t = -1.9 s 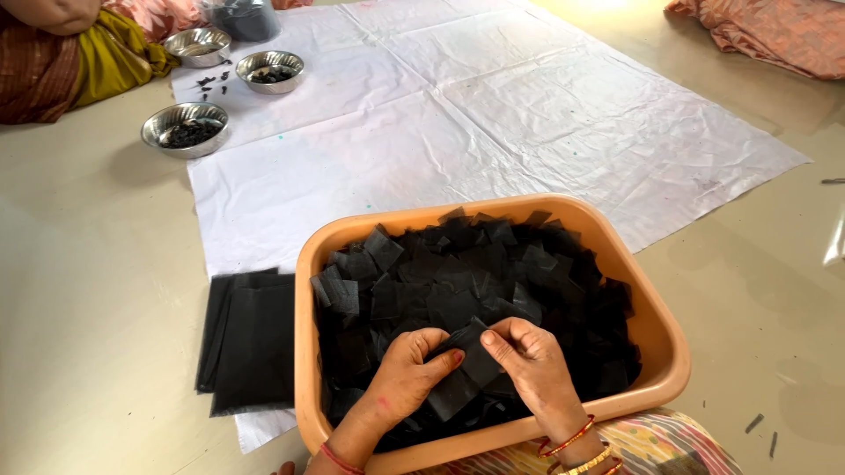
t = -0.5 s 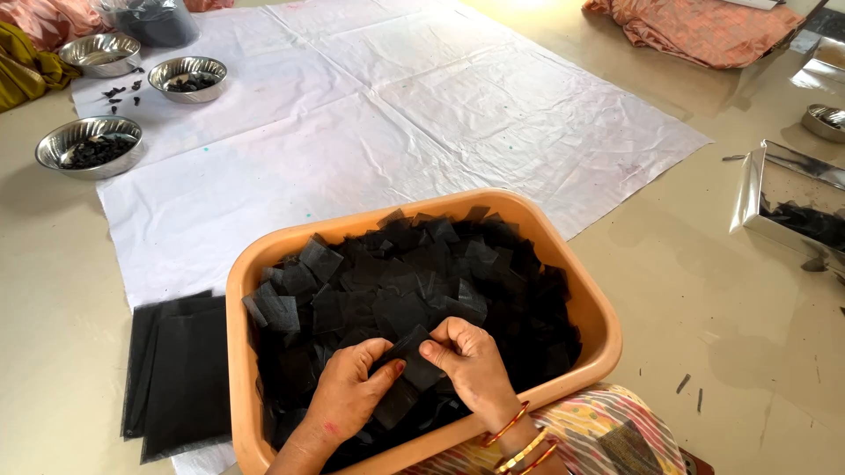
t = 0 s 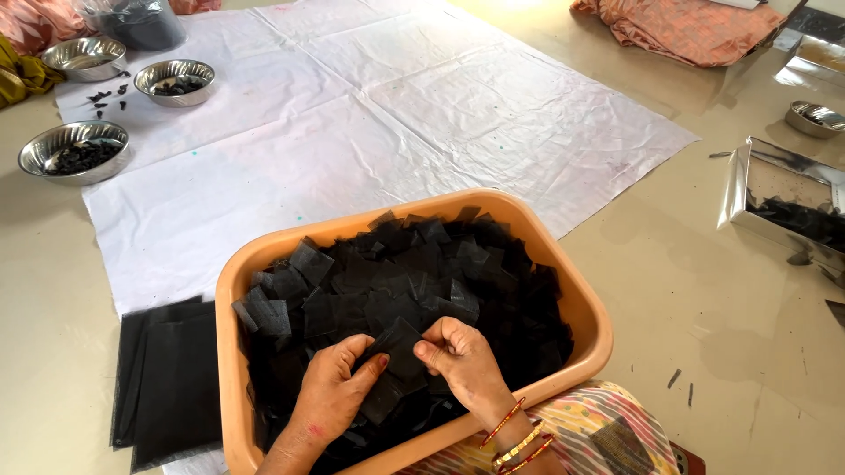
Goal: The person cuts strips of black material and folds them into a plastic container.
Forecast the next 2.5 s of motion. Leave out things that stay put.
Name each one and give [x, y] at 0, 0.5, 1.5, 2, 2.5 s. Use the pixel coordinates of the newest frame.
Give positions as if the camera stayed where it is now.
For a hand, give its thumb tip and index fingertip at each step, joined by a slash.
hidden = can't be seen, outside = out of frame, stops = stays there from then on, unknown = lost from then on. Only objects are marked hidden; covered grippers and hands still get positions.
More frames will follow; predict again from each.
black fabric strip: [393, 367] [394, 371] [380, 396] [404, 404] [407, 419]
left hand: [388, 358]/[378, 362] [390, 363]/[383, 364] [382, 368]/[393, 378] [389, 405]/[380, 416] [401, 411]/[399, 419]
right hand: [415, 346]/[425, 351] [408, 347]/[416, 346] [381, 410]/[391, 350] [462, 364]/[459, 355] [450, 449]/[452, 392]

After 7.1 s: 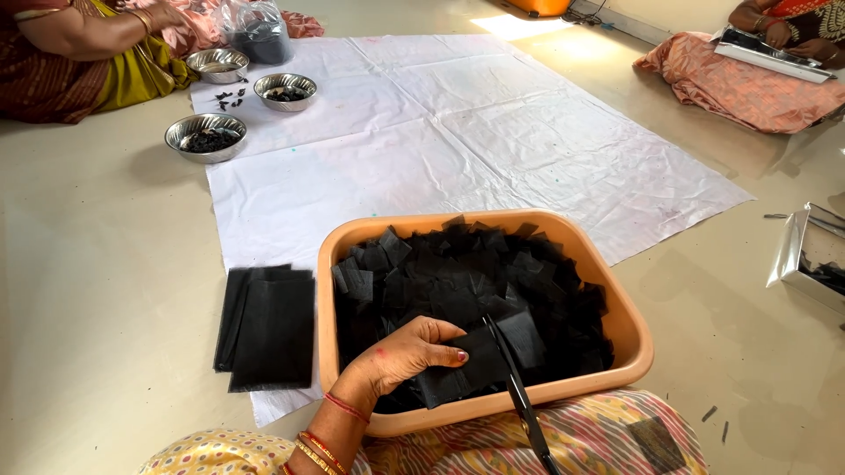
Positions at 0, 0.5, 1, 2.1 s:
black fabric strip: [473, 360] [467, 364] [479, 377] [501, 364]
left hand: [466, 358]/[476, 348] [466, 359]/[475, 351] [482, 368]/[490, 364] [476, 380]/[481, 364]

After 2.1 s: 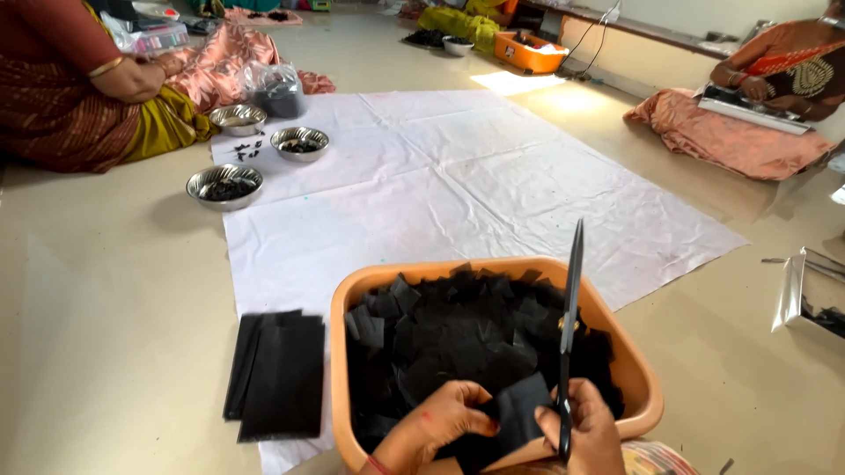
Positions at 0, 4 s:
black fabric strip: [518, 412] [477, 396]
left hand: [492, 429]/[496, 411] [469, 388]/[468, 384]

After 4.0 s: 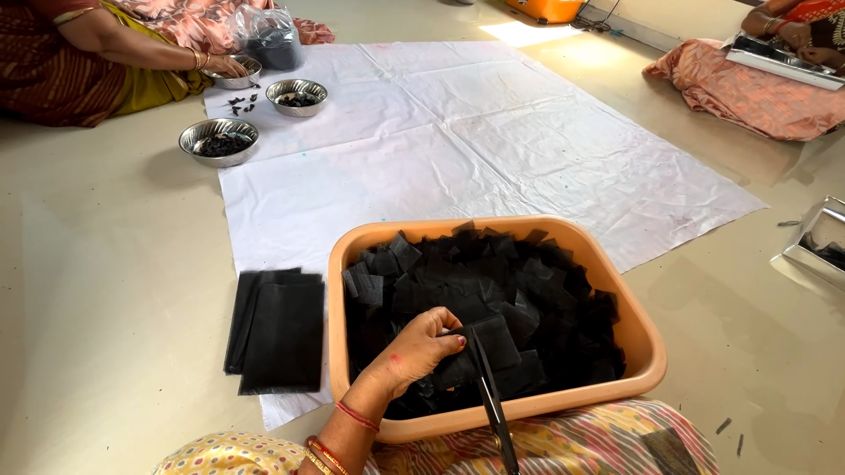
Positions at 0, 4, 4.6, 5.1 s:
black fabric strip: [473, 348] [448, 339] [451, 336] [446, 326]
left hand: [465, 340]/[464, 336] [447, 314]/[451, 320] [452, 327]/[455, 330] [441, 322]/[440, 320]

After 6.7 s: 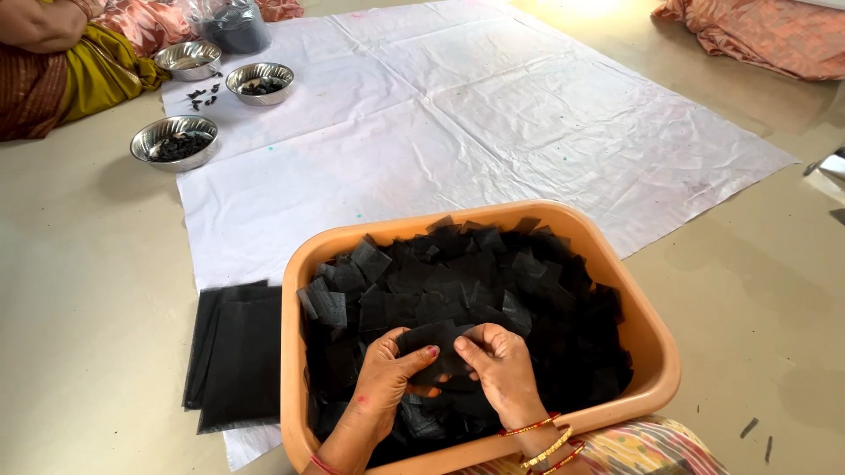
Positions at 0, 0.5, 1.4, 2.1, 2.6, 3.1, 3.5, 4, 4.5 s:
right hand: [457, 339]/[457, 345] [450, 341]/[460, 346] [452, 344]/[456, 349] [448, 344]/[454, 352] [480, 334]/[475, 318] [462, 336]/[462, 342] [462, 329]/[468, 329] [475, 323]/[485, 312] [466, 335]/[465, 334]

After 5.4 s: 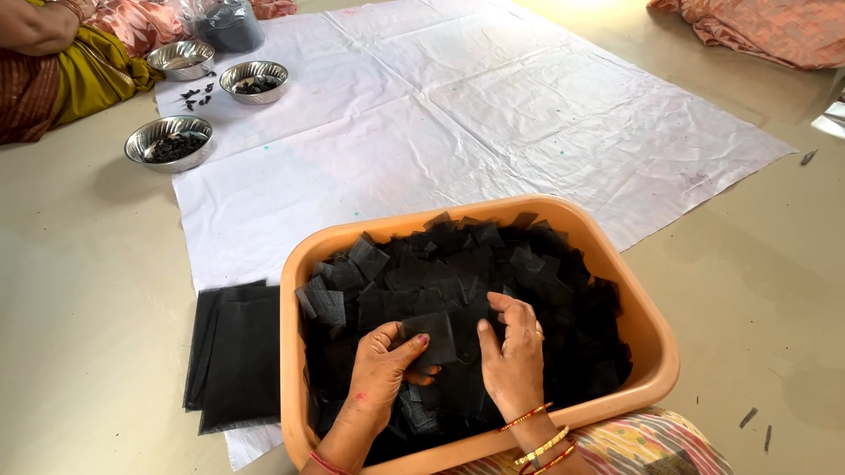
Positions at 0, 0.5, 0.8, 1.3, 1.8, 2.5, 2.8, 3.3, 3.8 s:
left hand: [426, 335]/[428, 338] [431, 339]/[437, 336] [429, 338]/[432, 339] [426, 334]/[427, 341] [423, 335]/[426, 338] [410, 334]/[428, 325] [400, 330]/[401, 304] [371, 446]/[385, 377] [391, 368]/[400, 357]
right hand: [478, 316]/[485, 302] [450, 339]/[457, 353] [455, 339]/[447, 342] [466, 329]/[457, 332] [474, 318]/[482, 343] [503, 309]/[505, 298] [466, 334]/[468, 326] [454, 345]/[455, 342] [454, 346]/[454, 344]

